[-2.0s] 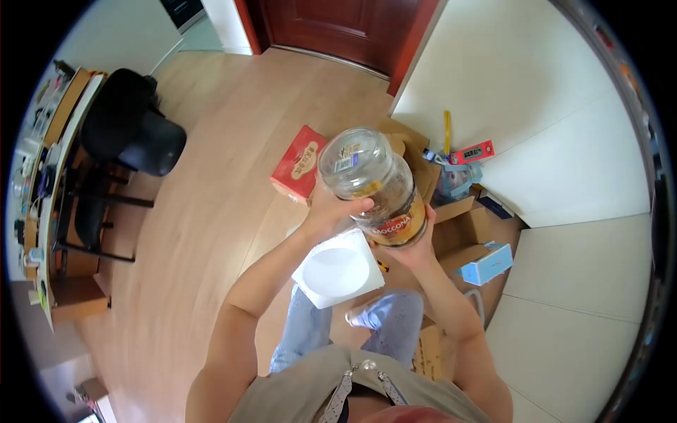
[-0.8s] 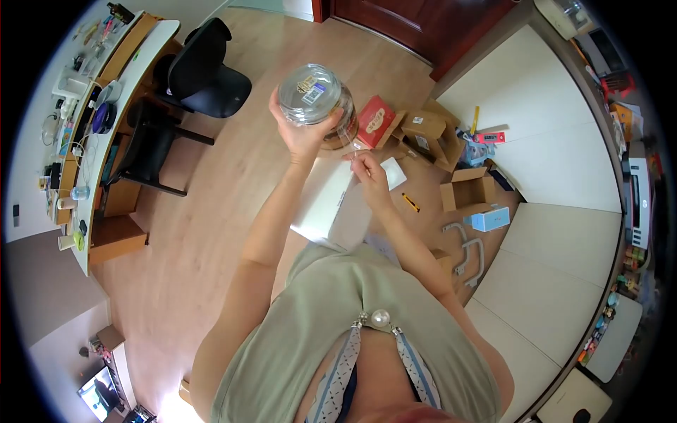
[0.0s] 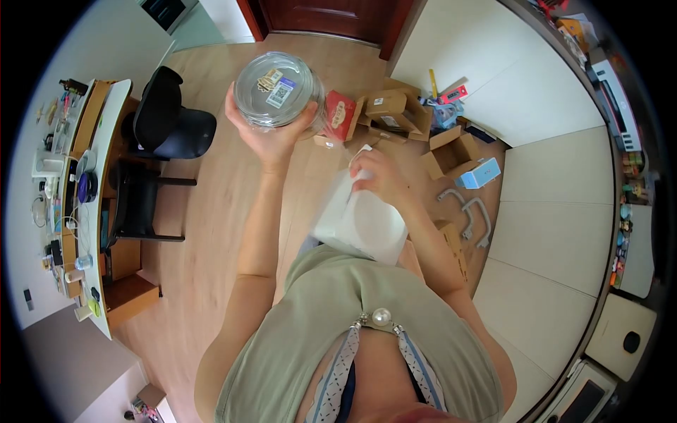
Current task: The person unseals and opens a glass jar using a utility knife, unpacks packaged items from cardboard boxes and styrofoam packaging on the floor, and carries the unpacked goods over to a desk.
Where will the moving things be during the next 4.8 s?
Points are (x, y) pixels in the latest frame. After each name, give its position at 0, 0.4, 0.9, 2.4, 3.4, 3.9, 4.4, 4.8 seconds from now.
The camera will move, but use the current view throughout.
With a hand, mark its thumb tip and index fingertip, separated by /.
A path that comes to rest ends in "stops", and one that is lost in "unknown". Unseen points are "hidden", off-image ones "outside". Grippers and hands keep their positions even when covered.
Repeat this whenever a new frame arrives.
glass coffee jar: (284, 97) (261, 62) (283, 144) (116, 305) (60, 241) (71, 174) (87, 133) (88, 133)
white styrofoam block: (362, 218) (392, 211) (386, 212) hidden hidden hidden hidden hidden
left hand: (316, 105)/(236, 85) (293, 63)/(202, 51) (277, 143)/(242, 120) (105, 309)/(102, 318) (56, 244)/(50, 251) (68, 181)/(58, 181) (83, 135)/(75, 134) (84, 136)/(77, 132)
right hand: (350, 192)/(359, 175) (404, 185)/(407, 168) (404, 213)/(411, 204) (113, 308)/(106, 307) (62, 241)/(61, 240) (71, 179)/(70, 178) (87, 134)/(87, 132) (88, 136)/(88, 134)

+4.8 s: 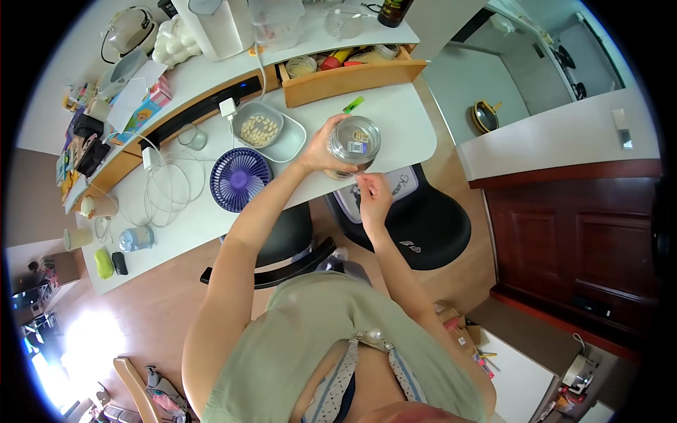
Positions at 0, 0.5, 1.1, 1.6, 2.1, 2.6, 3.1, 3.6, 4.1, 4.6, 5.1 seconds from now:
glass coffee jar: (352, 146) (345, 145) (344, 149) (345, 148) (343, 143) (343, 143) (343, 141) (341, 131) stops
left hand: (354, 168)/(348, 116) (360, 158)/(326, 126) (362, 175)/(316, 133) (353, 171)/(318, 134) (347, 170)/(322, 126) (346, 170)/(322, 126) (346, 170)/(323, 126) (328, 158)/(306, 136) (360, 160)/(323, 125) stops
right hand: (358, 179)/(362, 179) (368, 163)/(370, 164) (370, 155)/(367, 159) (383, 148)/(379, 149) (371, 134)/(369, 141) (370, 133)/(365, 137) (378, 119)/(377, 122) (385, 133)/(382, 136) (374, 144)/(370, 149) stops

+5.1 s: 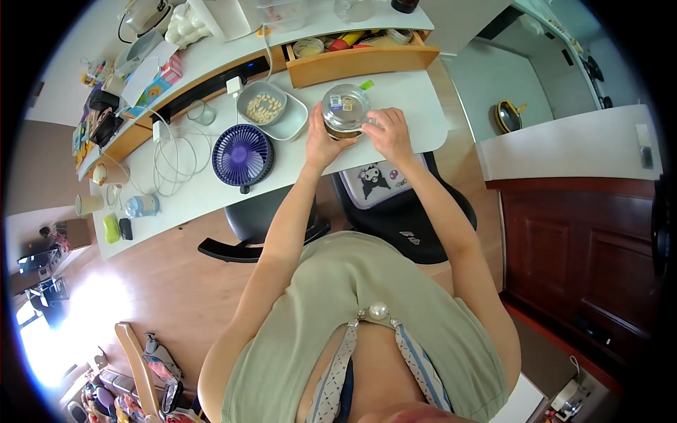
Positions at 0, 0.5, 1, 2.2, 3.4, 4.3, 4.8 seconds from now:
left hand: (355, 142)/(320, 103) (352, 143)/(322, 99) (346, 128)/(347, 131) (357, 138)/(341, 131) (345, 128)/(348, 127) (341, 132)/(343, 130) (344, 125)/(345, 124)

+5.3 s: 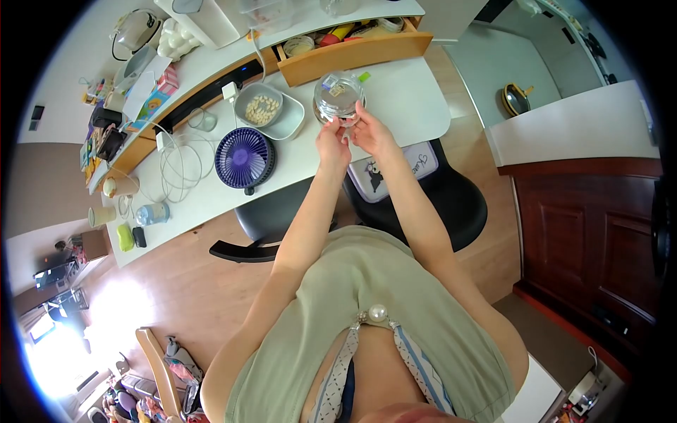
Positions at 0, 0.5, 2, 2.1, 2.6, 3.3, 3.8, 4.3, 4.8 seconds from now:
glass coffee jar: (338, 99) (343, 99) (354, 105) (357, 105) (359, 106) (356, 104) (352, 97) (353, 99) (348, 107)
clear plastic seal strip: (344, 122) (347, 120) (364, 123) (369, 126) (372, 102) (359, 93) (366, 96) (365, 90) (356, 103)
left hand: (333, 117)/(336, 116) (327, 101)/(339, 104) (373, 82)/(350, 71) (374, 82)/(351, 72) (372, 79)/(349, 71) (359, 73)/(352, 69) (368, 112)/(361, 103) (360, 102)/(358, 99) (347, 108)/(342, 105)
right hand: (360, 101)/(349, 110) (361, 100)/(345, 106) (360, 92)/(364, 96) (362, 91)/(364, 96) (377, 109)/(374, 94) (363, 98)/(366, 93) (378, 101)/(371, 90) (379, 99)/(379, 98) (362, 107)/(366, 97)

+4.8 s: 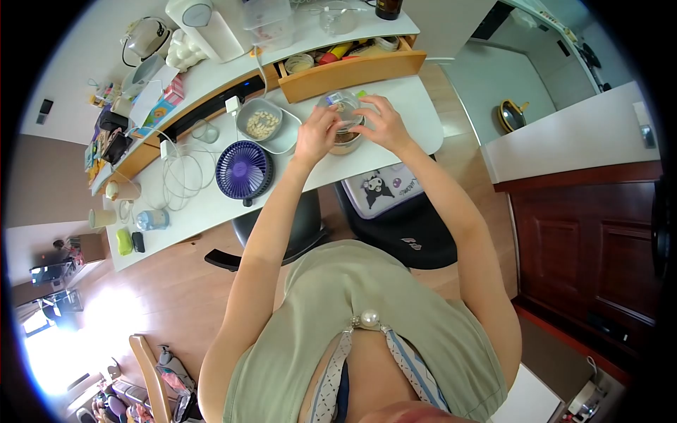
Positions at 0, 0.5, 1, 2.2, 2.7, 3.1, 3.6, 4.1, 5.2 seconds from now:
clear plastic seal strip: (350, 119) (352, 110) (355, 110) (351, 106) (341, 107) (337, 105) (334, 97) (297, 92) (404, 311)
left hand: (341, 124)/(336, 121) (351, 127)/(353, 107) (347, 126)/(349, 107) (341, 124)/(339, 116) (332, 125)/(326, 119) (337, 125)/(322, 103) (344, 133)/(332, 91) (346, 136)/(302, 100) (416, 287)/(404, 306)
right hand: (356, 123)/(359, 114) (360, 120)/(360, 117) (363, 117)/(363, 107) (359, 105)/(354, 94) (351, 94)/(350, 93) (347, 88)/(339, 87) (341, 79)/(337, 75) (301, 80)/(286, 82) (377, 330)/(387, 325)

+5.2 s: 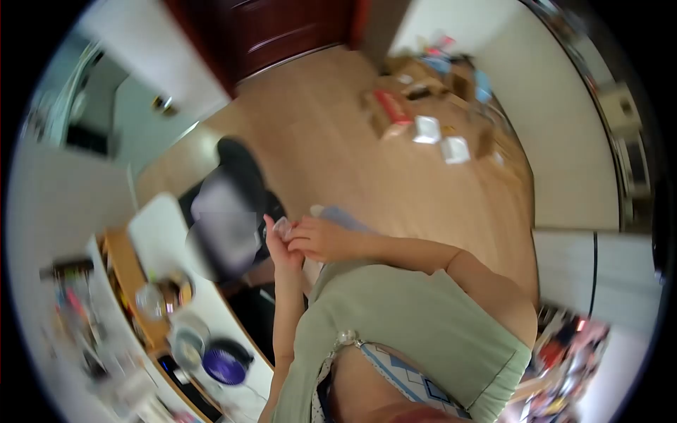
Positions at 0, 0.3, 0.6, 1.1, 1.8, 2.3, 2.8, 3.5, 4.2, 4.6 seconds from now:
clear plastic seal strip: (282, 227) (417, 199) (492, 192) (485, 136) hidden hidden hidden hidden (167, 157) (146, 203)
yellow utility knife: (449, 129) (449, 129) (449, 129) (449, 129) (449, 129) (445, 133) (464, 68) (363, 61) (176, 47) (138, 86)
left hand: (260, 217)/(282, 225) (398, 176)/(420, 190) (488, 183)/(493, 189) (483, 130)/(486, 138) (454, 136)/(452, 136) (454, 149)/(455, 149) (466, 133)/(460, 131) (346, 157)/(357, 152) (165, 153)/(168, 153) (142, 201)/(147, 206)
right hand: (305, 256)/(295, 248) (410, 213)/(420, 188) (485, 193)/(495, 179) (484, 137)/(480, 127) (462, 132)/(460, 127) (450, 135)/(450, 134) (469, 74)/(467, 74) (374, 70)/(365, 71) (182, 48)/(182, 52) (143, 86)/(145, 88)

